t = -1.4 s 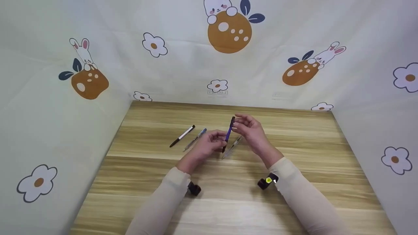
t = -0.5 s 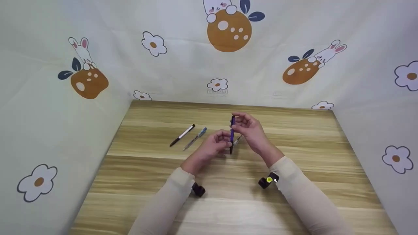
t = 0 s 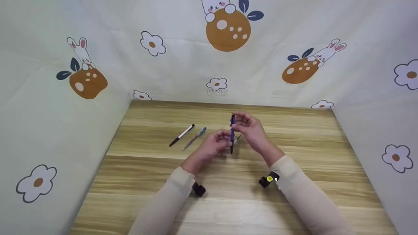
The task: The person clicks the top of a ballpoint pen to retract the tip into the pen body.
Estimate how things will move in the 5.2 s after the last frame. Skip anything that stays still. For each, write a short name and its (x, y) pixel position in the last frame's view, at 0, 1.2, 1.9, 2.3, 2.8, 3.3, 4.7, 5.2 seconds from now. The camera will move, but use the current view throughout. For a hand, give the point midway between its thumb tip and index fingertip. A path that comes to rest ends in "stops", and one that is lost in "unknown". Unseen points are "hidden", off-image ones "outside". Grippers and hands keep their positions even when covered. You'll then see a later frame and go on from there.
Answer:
purple pen: (233, 134) (234, 133) (233, 132) (232, 133) (229, 133) (224, 133) (210, 138) (205, 140)
left hand: (230, 142) (232, 141) (230, 141) (230, 141) (226, 141) (220, 141) (203, 145) (199, 146)

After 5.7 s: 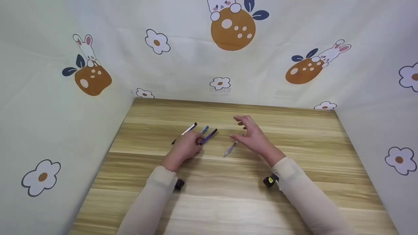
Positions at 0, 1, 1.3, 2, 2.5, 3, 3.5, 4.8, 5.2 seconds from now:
clear white pen: (233, 146) (233, 146) (233, 146) (233, 146) (233, 146) (233, 146) (239, 143) (241, 143) (243, 138)
left hand: (199, 146) (199, 146) (200, 144) (214, 143) (223, 144) (229, 147) (230, 148) (232, 147) (236, 142)
right hand: (229, 128) (231, 129) (231, 129) (241, 133) (245, 138) (248, 140) (250, 141) (252, 137) (252, 131)

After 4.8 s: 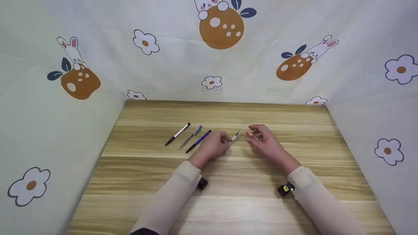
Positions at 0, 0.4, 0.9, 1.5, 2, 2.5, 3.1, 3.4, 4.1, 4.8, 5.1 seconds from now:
clear white pen: (231, 142) (232, 137) (234, 134) stops
left hand: (226, 145) (229, 140) (231, 139) (233, 140) stops
right hand: (245, 135) (246, 129) (243, 123) (238, 122) (235, 122) stops

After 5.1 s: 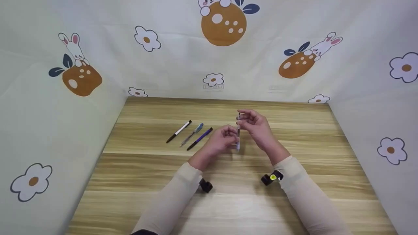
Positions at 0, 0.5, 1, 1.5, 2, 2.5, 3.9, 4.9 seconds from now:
clear white pen: (238, 132) (236, 132) (232, 134) (227, 136) (222, 138) (217, 140) (212, 142) (214, 140)
left hand: (235, 139) (232, 140) (227, 141) (223, 142) (217, 143) (212, 144) (206, 146) (212, 141)
right hand: (235, 118) (235, 119) (237, 124) (239, 129) (238, 131) (238, 132) (239, 133) (243, 134)

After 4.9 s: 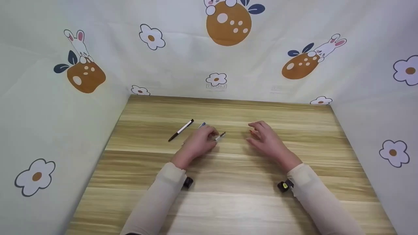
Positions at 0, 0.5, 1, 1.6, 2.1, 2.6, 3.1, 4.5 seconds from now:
orange-red pen: (253, 133) (253, 133) (253, 133) (259, 139) (260, 140) (260, 140) (261, 139) (255, 131)
right hand: (245, 134) (253, 136) (259, 140) (262, 144) (262, 145) (262, 146) (262, 145) (258, 138)

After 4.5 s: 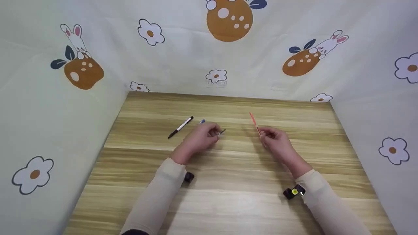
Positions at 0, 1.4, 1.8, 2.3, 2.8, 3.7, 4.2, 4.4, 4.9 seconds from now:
orange-red pen: (257, 129) (238, 129) (237, 129) (236, 129) (236, 130) (235, 129) (236, 129) (237, 130) (239, 132)
left hand: (217, 137) (233, 117) (234, 117) (235, 118) (235, 118) (235, 116) (234, 118) (234, 120) (226, 125)
right hand: (258, 136) (236, 139) (234, 138) (233, 138) (233, 139) (232, 138) (234, 139) (234, 140) (238, 141)

